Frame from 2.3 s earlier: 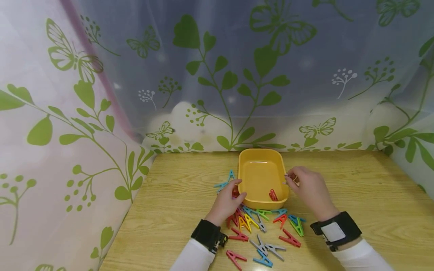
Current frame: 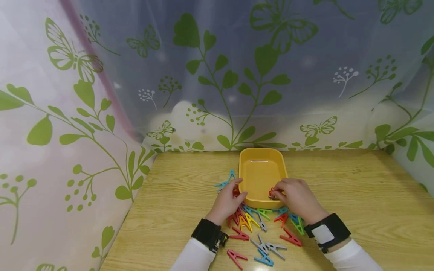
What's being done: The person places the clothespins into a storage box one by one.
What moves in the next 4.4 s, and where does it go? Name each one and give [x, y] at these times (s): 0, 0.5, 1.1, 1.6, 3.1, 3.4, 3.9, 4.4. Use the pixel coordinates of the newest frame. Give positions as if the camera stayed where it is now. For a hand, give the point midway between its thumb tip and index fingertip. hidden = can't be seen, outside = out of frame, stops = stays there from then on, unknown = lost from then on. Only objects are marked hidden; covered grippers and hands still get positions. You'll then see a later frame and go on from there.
green clothespin: [298, 227] [298, 227] [298, 227] [297, 228] [282, 199] [275, 188] [272, 193] [270, 195]
right hand: [271, 191] [277, 185] [289, 207] [294, 219] [284, 196] [276, 187] [273, 192] [273, 192]

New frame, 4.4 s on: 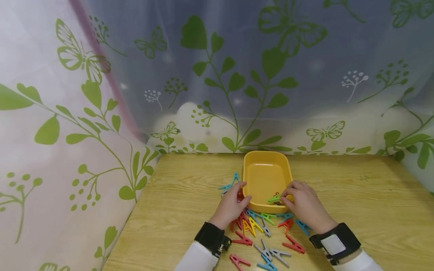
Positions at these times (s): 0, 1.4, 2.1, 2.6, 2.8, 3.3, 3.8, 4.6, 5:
gray clothespin: [264, 250] [264, 250] [264, 250] [263, 251] [262, 251] [262, 232] [279, 184] hidden hidden
right hand: [278, 196] [268, 204] [259, 234] [259, 237] [259, 237] [258, 222] [273, 179] [269, 191] [268, 193]

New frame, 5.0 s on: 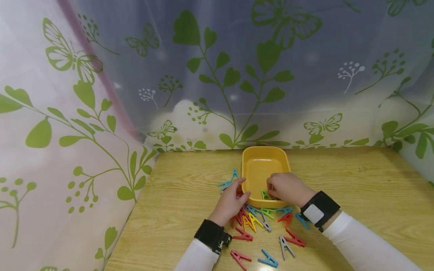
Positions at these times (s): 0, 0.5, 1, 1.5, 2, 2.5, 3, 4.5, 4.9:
blue clothespin: [302, 220] [302, 220] [302, 220] [302, 220] [303, 219] [303, 217] [307, 203] [271, 190] [270, 191]
right hand: [267, 188] [271, 186] [283, 189] [300, 210] [305, 218] [306, 213] [309, 200] [274, 186] [274, 188]

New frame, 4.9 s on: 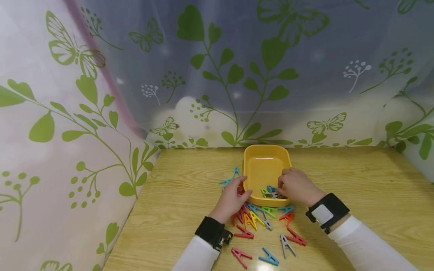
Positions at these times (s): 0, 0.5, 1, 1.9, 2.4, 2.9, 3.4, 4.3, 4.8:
pinkish-red clothespin: [241, 256] [241, 256] [241, 256] [240, 255] [243, 250] [253, 212] [264, 186] [276, 188] [276, 186]
right hand: [276, 187] [273, 189] [259, 230] [248, 252] [251, 246] [263, 210] [270, 186] [283, 186] [281, 186]

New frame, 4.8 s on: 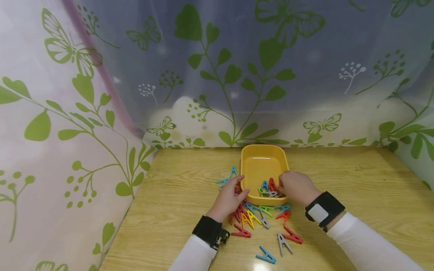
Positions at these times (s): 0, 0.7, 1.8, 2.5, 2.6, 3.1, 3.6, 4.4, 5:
blue clothespin: [267, 256] [267, 256] [266, 257] [269, 225] [272, 209] [278, 191] stops
right hand: [277, 186] [271, 201] [258, 242] [261, 212] [264, 198] [272, 181] [274, 183] [272, 186] [273, 191]

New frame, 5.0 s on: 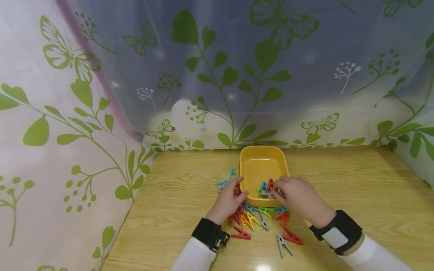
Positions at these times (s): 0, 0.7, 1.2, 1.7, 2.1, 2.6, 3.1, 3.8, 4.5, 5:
gray clothespin: [282, 244] [282, 244] [282, 244] [282, 244] [281, 246] [281, 214] [272, 189] [268, 191] stops
right hand: [271, 191] [277, 221] [280, 234] [283, 238] [284, 243] [284, 212] [276, 187] [274, 191] [273, 189] [279, 215]

